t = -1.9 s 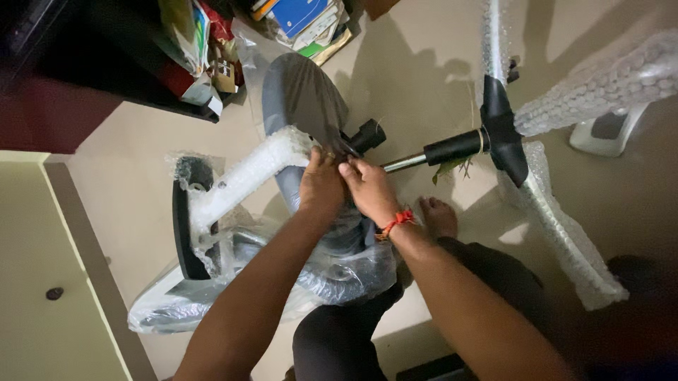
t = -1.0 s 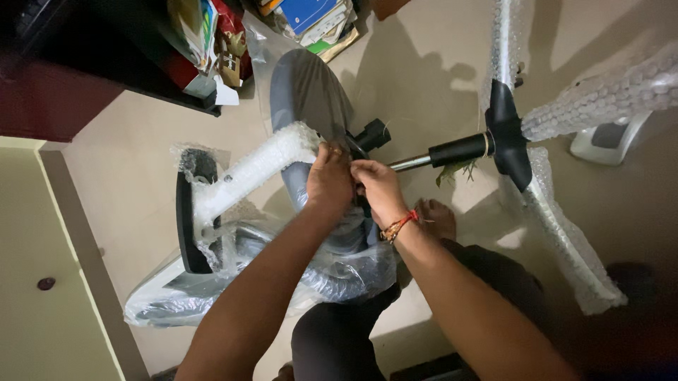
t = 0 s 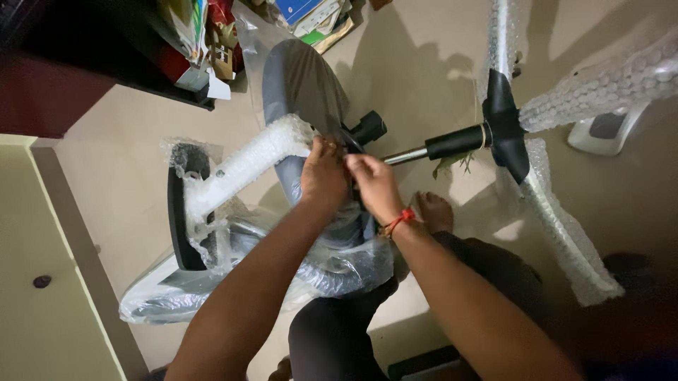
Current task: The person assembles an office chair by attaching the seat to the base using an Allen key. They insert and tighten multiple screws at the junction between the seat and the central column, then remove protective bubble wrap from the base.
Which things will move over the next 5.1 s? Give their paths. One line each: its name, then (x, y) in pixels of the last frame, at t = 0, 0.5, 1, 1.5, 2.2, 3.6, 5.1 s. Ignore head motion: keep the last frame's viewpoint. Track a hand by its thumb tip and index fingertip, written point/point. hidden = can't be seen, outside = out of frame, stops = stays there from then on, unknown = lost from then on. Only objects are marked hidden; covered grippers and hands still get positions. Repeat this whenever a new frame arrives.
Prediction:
small metal Allen key: (351, 170) (353, 172) (353, 165) (354, 158) (366, 174) (386, 178) (378, 162)
left hand: (340, 178)/(337, 155) (336, 178)/(332, 154) (341, 172)/(340, 149) (343, 175)/(342, 152) (344, 163)/(336, 148) (347, 147)/(341, 129) (359, 168)/(354, 137)
right hand: (352, 160)/(347, 156) (354, 174)/(351, 167) (356, 168)/(356, 162) (354, 161)/(348, 159) (369, 181)/(368, 175) (384, 176)/(384, 174) (379, 165)/(378, 162)

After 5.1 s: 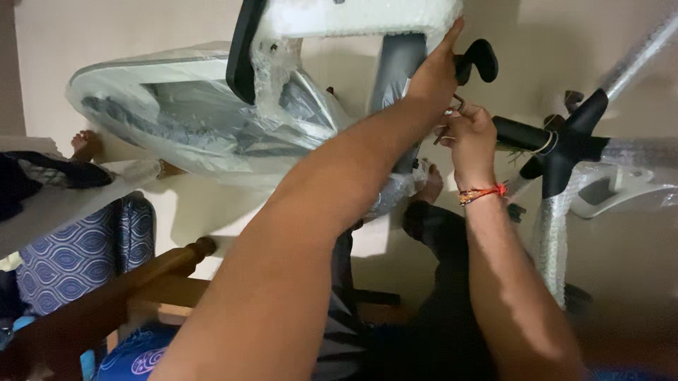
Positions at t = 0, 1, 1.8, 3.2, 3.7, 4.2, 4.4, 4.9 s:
small metal Allen key: (454, 110) (457, 107) (466, 104) (462, 99) (452, 96) (434, 87) (424, 84) (419, 85)
left hand: (421, 106)/(438, 70) (438, 86)/(432, 69) (445, 83)/(437, 74) (427, 90)/(425, 79) (446, 95)/(454, 79) (449, 89)/(452, 69) (456, 92)/(465, 66) (452, 87)/(460, 66)
right hand: (454, 114)/(453, 111) (455, 109)/(455, 103) (462, 108)/(460, 106) (464, 98)/(451, 100) (449, 99)/(438, 90) (432, 86)/(425, 76) (418, 84)/(412, 71) (417, 85)/(411, 75)

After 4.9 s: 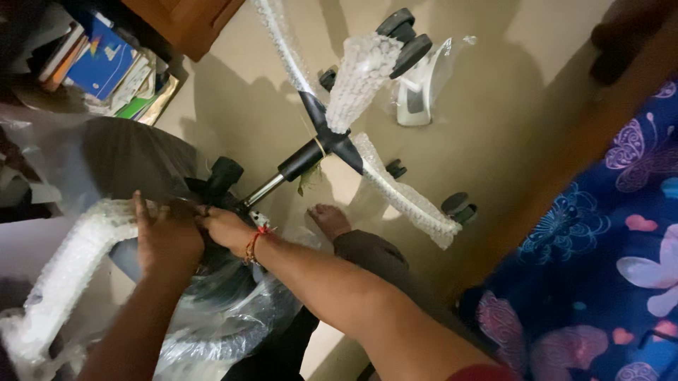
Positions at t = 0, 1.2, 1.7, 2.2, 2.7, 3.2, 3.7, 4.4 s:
left hand: (189, 224)/(184, 204) (183, 221)/(175, 208) (177, 212)/(172, 211) (180, 212)/(171, 213) (183, 210)/(175, 214) (194, 215)/(187, 213) (192, 217)/(180, 203) (199, 219)/(188, 197)
right hand: (200, 221)/(192, 217) (201, 225)/(199, 223) (200, 218)/(202, 221) (207, 219)/(202, 214) (205, 214)/(194, 210) (211, 214)/(199, 215) (207, 210)/(208, 183) (197, 203)/(196, 195)

